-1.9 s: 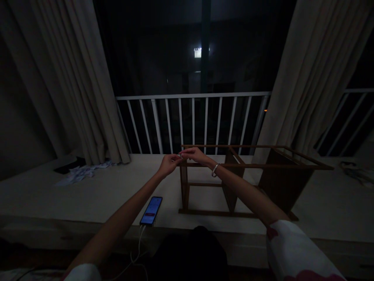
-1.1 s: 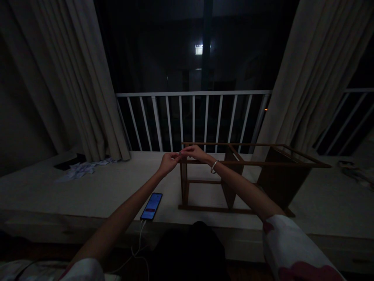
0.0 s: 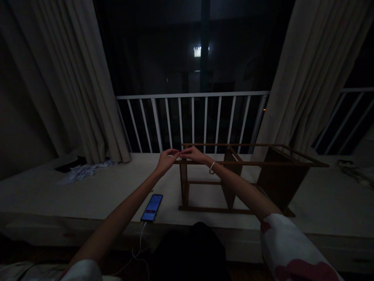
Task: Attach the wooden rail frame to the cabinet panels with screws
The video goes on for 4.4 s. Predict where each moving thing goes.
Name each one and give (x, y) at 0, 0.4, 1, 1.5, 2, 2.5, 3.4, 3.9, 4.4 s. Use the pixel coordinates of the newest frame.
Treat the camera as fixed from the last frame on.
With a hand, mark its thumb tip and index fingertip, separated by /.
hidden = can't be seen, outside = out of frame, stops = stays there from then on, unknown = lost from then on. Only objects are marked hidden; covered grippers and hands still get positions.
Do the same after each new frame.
left hand: (180, 153)/(180, 153) (179, 153)/(180, 153) (179, 153)/(180, 154) (178, 152)/(180, 154) (179, 153)/(181, 155) (180, 162)/(180, 160) stops

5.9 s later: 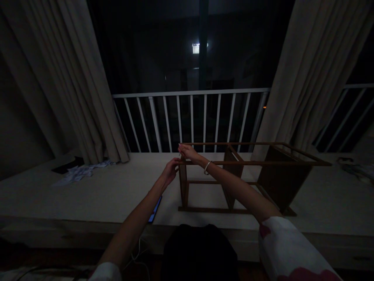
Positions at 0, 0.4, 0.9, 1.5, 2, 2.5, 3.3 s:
wooden three-tier shelf frame: (233, 175) (233, 175) (233, 175) (232, 175) (228, 174) (216, 171) (215, 170)
left hand: (178, 163)/(180, 161) (178, 163)/(180, 161) (177, 168)/(174, 160) (187, 188)/(181, 182) (181, 188)/(180, 189) (171, 185)/(170, 185) unknown
right hand: (180, 145)/(181, 152) (180, 145)/(179, 152) (211, 164)/(207, 171) (235, 198)/(240, 205) (226, 197)/(228, 200) (214, 192)/(216, 195) (212, 195)/(217, 198)

